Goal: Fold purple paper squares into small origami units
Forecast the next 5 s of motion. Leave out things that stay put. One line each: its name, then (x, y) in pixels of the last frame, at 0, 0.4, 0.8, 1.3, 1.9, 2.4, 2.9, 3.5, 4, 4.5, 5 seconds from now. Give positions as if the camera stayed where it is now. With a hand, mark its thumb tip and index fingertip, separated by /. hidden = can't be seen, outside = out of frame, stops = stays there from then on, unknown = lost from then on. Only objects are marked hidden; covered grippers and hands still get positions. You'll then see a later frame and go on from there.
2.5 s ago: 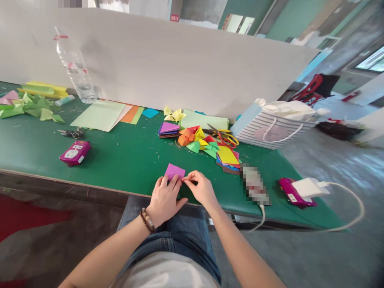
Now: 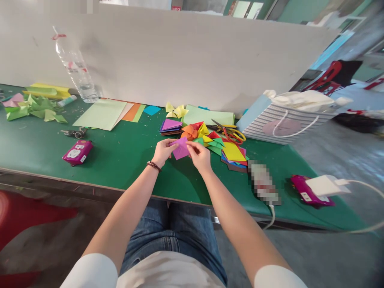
folded purple origami paper: (181, 149) (180, 148) (186, 147) (182, 146) (191, 147) (183, 144) (182, 143) (182, 145) (181, 146) (184, 146) (180, 144)
left hand: (180, 145)/(178, 142) (180, 145)/(179, 141) (182, 150)/(181, 137) (176, 141)/(177, 136) (183, 153)/(186, 142) (176, 142)/(176, 141) (182, 145)/(182, 141) (178, 141)/(181, 140) (179, 151)/(182, 139) (184, 153)/(187, 142) (173, 146)/(177, 138)
right hand: (188, 146)/(185, 144) (185, 148)/(185, 143) (194, 143)/(191, 139) (183, 149)/(188, 137) (203, 140)/(197, 144) (192, 147)/(192, 137) (190, 148)/(185, 142) (194, 151)/(186, 145) (189, 150)/(183, 147) (188, 147)/(187, 143) (190, 144)/(191, 140)

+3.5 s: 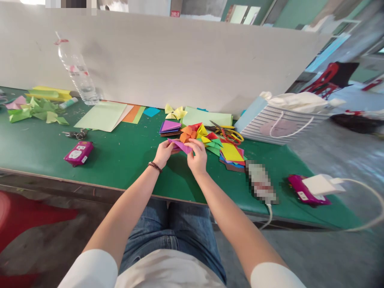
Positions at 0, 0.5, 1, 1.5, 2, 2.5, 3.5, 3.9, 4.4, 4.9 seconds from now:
left hand: (177, 141)/(180, 140) (178, 151)/(181, 139) (183, 154)/(186, 143) (172, 146)/(176, 139) (181, 151)/(181, 152) (172, 144)/(176, 146) (176, 145)/(177, 149) (176, 151)/(178, 145) (176, 152)/(176, 152) (181, 149)/(180, 154)
right hand: (193, 151)/(184, 145) (188, 150)/(182, 147) (187, 148)/(186, 144) (189, 144)/(190, 141) (189, 147)/(189, 145) (181, 151)/(180, 146) (185, 147)/(187, 140) (181, 151)/(180, 148) (181, 150)/(182, 151) (184, 148)/(183, 145)

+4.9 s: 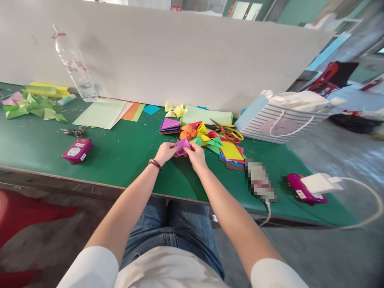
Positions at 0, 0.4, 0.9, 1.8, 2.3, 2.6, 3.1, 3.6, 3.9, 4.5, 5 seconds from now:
left hand: (181, 147)/(180, 153) (182, 146)/(182, 152) (182, 146)/(184, 154) (179, 147)/(183, 149) (179, 147)/(181, 147) (181, 148)/(183, 148) (181, 148)/(182, 146) (178, 146)/(182, 146) (182, 150)/(184, 144) (179, 150)/(182, 145) (183, 147)/(181, 145)
right hand: (183, 146)/(182, 143) (184, 145)/(184, 143) (185, 146)/(184, 144) (186, 150)/(182, 149) (184, 148)/(182, 147) (185, 147)/(183, 147) (185, 147)/(184, 147) (184, 148)/(182, 149) (186, 146)/(185, 148) (184, 149)/(185, 151) (182, 148)/(185, 153)

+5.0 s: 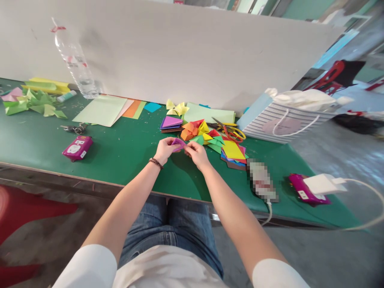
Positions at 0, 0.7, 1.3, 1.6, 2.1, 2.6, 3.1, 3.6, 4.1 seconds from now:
folded purple origami paper: (179, 145) (180, 143) (178, 143) (179, 142) (183, 140) (186, 143) (184, 142) stops
left hand: (184, 145)/(182, 143) (179, 144)/(180, 143) (177, 143)/(174, 146) (179, 141)/(180, 143) (182, 146)/(180, 151) (183, 147)/(184, 151) (181, 145)/(178, 151) (180, 143)/(182, 148) (179, 145)/(180, 151)
right hand: (183, 146)/(186, 151) (183, 146)/(185, 145) (179, 149)/(182, 148) (181, 146)/(184, 142) (185, 144)/(186, 140) (186, 142)/(184, 142) (185, 144)/(181, 145) (186, 146)/(180, 141) (185, 147)/(179, 142)

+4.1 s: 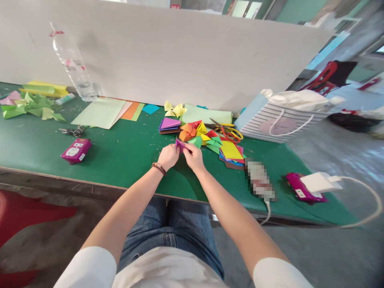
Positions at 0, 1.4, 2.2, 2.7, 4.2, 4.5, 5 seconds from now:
left hand: (177, 147)/(179, 152) (182, 141)/(182, 137) (182, 144)/(185, 141) (181, 144)/(184, 143) (182, 144)/(185, 144) (183, 145)/(185, 140) (181, 144)/(181, 137)
right hand: (184, 148)/(178, 144) (190, 147)/(185, 142) (188, 145)/(185, 140) (184, 147)/(183, 143) (183, 146)/(185, 142) (184, 146)/(186, 141) (185, 145)/(186, 137)

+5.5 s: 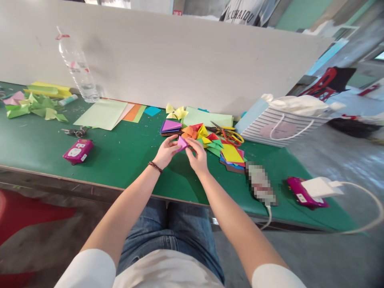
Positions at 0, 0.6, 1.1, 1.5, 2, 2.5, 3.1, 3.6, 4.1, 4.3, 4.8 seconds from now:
folded purple origami paper: (182, 143) (188, 146) (185, 148) (184, 150) (184, 151) (184, 154) stops
left hand: (182, 146)/(179, 137) (185, 146)/(183, 139) (180, 145)/(179, 140) (182, 149)/(179, 148) (185, 150)/(182, 148) (183, 152)/(181, 151) (184, 145)/(185, 143) (186, 147)/(184, 145) (186, 147)/(184, 146) (185, 147)/(183, 146) (186, 149)/(186, 149)
right hand: (187, 149)/(185, 141) (191, 146)/(187, 141) (185, 148)/(184, 142) (186, 148)/(181, 144) (184, 152)/(184, 147) (183, 155)/(184, 151) (186, 149)/(186, 150) (186, 149)/(186, 148) (187, 148)/(187, 150) stops

